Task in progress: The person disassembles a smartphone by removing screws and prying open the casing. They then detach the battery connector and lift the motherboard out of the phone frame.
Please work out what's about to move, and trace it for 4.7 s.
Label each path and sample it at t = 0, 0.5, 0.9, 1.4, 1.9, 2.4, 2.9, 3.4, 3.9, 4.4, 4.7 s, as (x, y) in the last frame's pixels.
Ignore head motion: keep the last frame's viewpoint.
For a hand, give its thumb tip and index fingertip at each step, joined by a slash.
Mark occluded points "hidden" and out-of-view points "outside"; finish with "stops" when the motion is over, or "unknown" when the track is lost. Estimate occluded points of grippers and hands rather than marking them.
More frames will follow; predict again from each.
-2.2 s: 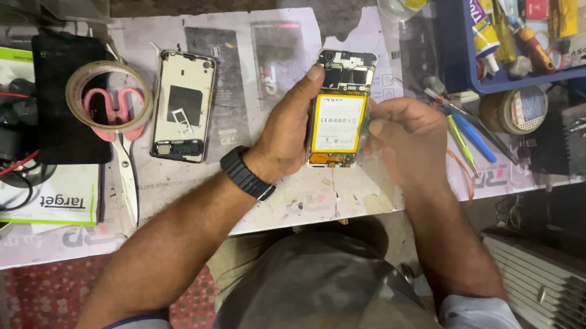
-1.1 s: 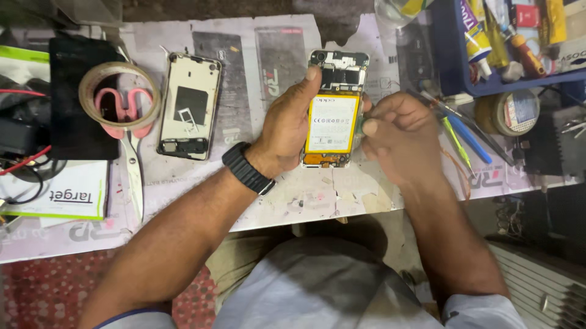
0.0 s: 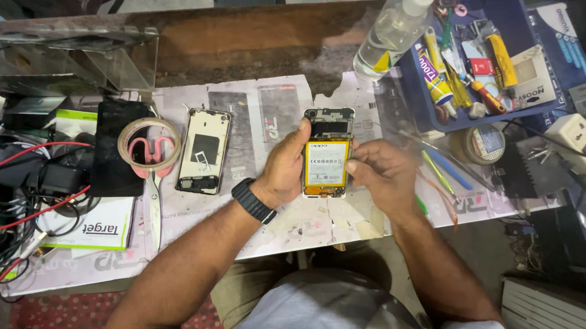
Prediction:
green-handled craft knife: (420, 204) (420, 204) (420, 204) (420, 204) (420, 204) (420, 204) (420, 204) (420, 204) (420, 204) (414, 195) (410, 190)
left hand: (300, 120)/(344, 130) (300, 121)/(345, 129) (296, 118)/(344, 126) (294, 115)/(343, 125) (298, 116)/(346, 124) (295, 115)/(342, 126) (293, 115)/(343, 125) (292, 114)/(345, 124) (298, 118)/(343, 130) (333, 149)/(335, 124) (334, 147)/(330, 117)
right hand: (351, 165)/(353, 155) (350, 166)/(355, 154) (349, 166)/(354, 156) (349, 164)/(353, 154) (348, 164)/(354, 153) (349, 164)/(353, 152) (348, 166)/(353, 153) (347, 167)/(351, 156) (345, 166)/(351, 152) (351, 159)/(358, 146) (376, 155)/(383, 141)

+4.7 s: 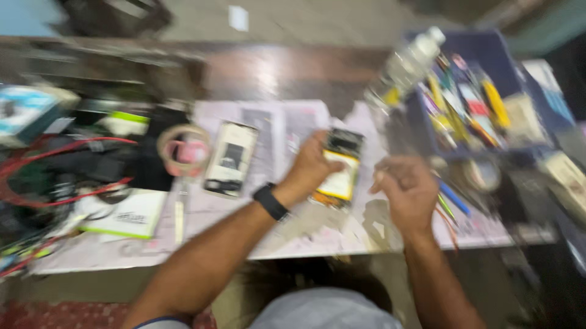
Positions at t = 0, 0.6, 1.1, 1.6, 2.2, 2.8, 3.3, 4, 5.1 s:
opened smartphone with yellow-edged battery: (339, 168) (345, 185) (346, 194) stops
green-handled craft knife: (414, 209) (409, 201) (440, 180) (412, 205) (414, 182) (416, 185) (415, 175) (422, 179) (420, 175)
left hand: (346, 166)/(343, 140) (350, 183)/(349, 148) (348, 194)/(358, 163) (344, 190)/(351, 159) (343, 196)/(350, 172) stops
right hand: (384, 176)/(391, 164) (404, 208)/(415, 207) (420, 177)/(419, 161) (391, 203)/(387, 194) (387, 189)/(388, 176) (388, 192)/(389, 180) (390, 184)/(390, 173) (398, 187)/(400, 176) (396, 182)/(395, 174)

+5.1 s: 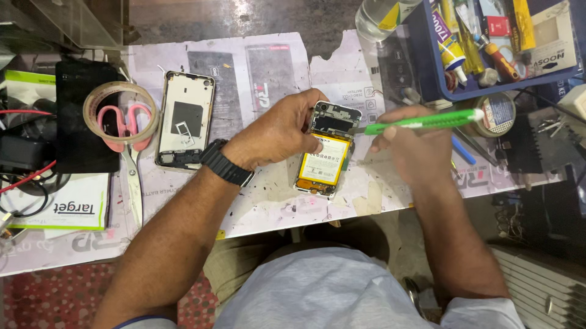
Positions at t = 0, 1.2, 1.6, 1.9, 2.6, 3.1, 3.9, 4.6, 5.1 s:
opened smartphone with yellow-edged battery: (327, 150) (331, 153) (333, 153) (334, 154) (336, 153) (338, 156) (337, 154) (330, 153) (311, 78)
green-handled craft knife: (418, 122) (402, 138) (446, 127) (446, 130) (441, 139) (450, 132) (445, 142) (404, 159) (416, 158)
left hand: (323, 152)/(333, 122) (315, 154)/(337, 125) (316, 155)/(345, 124) (316, 156)/(347, 124) (318, 155)/(349, 122) (319, 159)/(353, 125) (318, 156)/(352, 122) (319, 151)/(344, 122) (292, 72)/(289, 30)
right hand: (388, 130)/(387, 119) (370, 142)/(375, 128) (421, 125)/(427, 116) (421, 130)/(427, 117) (415, 136)/(422, 125) (430, 134)/(431, 122) (420, 140)/(432, 122) (398, 160)/(393, 146) (402, 156)/(413, 152)

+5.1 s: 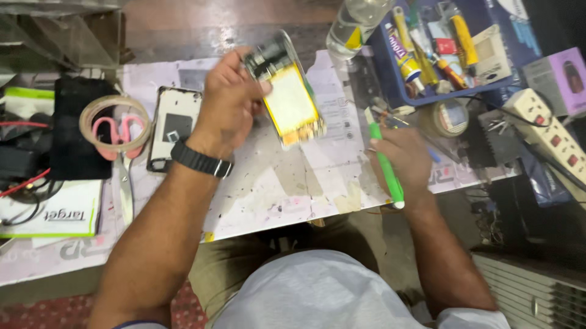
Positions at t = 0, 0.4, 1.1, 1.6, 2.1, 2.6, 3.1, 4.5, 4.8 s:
opened smartphone with yellow-edged battery: (285, 90) (244, 66) (275, 113) (284, 138) (285, 154) (286, 162) (279, 167) stops
green-handled craft knife: (385, 160) (370, 160) (348, 143) stops
metallic yellow-green precision screwdriver: hidden hidden (403, 150) (398, 141) (398, 138) (343, 112) (320, 110) (309, 112) (305, 112)
left hand: (268, 85)/(264, 53) (220, 60)/(199, 24) (267, 98)/(265, 64) (286, 121)/(284, 95) (285, 139)/(285, 114) (289, 140)/(285, 120) (271, 148)/(269, 130) (262, 133)/(270, 129) (260, 136)/(268, 130)
right hand: (367, 151)/(374, 143) (362, 160)/(350, 149) (418, 155)/(421, 147) (402, 154)/(409, 141) (387, 145)/(391, 134) (339, 113)/(359, 91) (319, 114)/(341, 88) (308, 115)/(327, 92) (306, 118)/(325, 94)

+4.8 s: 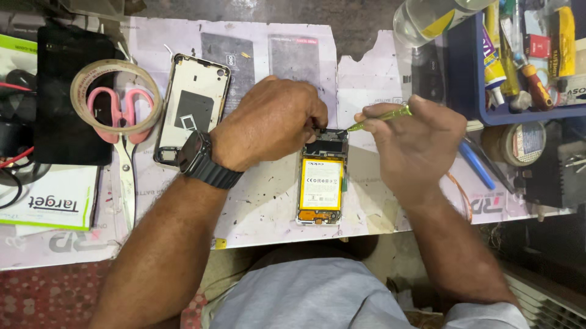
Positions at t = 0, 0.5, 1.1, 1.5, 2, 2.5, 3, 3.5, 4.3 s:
metallic yellow-green precision screwdriver: (377, 120) (360, 130) (358, 136) (365, 130) stops
right hand: (373, 124)/(415, 105) (351, 141)/(362, 125) (357, 136)/(371, 122) (365, 130)/(374, 116) (363, 128)/(379, 115) (364, 128)/(374, 115) (363, 126)/(372, 115) (366, 126)/(374, 109) (359, 130)/(372, 113)

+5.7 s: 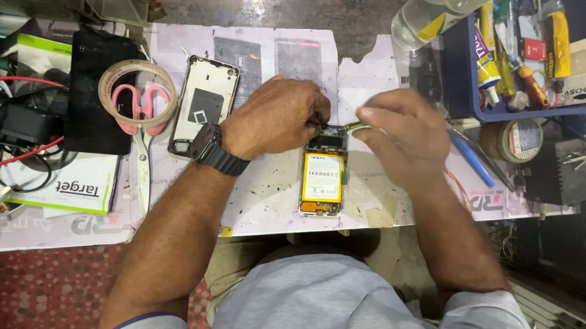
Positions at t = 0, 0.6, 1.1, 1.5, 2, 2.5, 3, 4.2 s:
metallic yellow-green precision screwdriver: (360, 123) (364, 119) (364, 120) (365, 116) (370, 112) (376, 113) (374, 112) (384, 110)
left hand: (313, 128)/(322, 120) (313, 128)/(322, 120) (313, 129)/(322, 121) (312, 129)/(321, 123) (323, 130)/(327, 117) (317, 123)/(326, 117) (320, 125)/(328, 120) (343, 125)/(347, 121)
right hand: (358, 131)/(366, 112) (365, 120)/(371, 98) (359, 123)/(371, 101) (365, 113)/(375, 89) (372, 114)/(392, 89) (384, 107)/(401, 88) (376, 109)/(389, 87) (391, 110)/(411, 89)

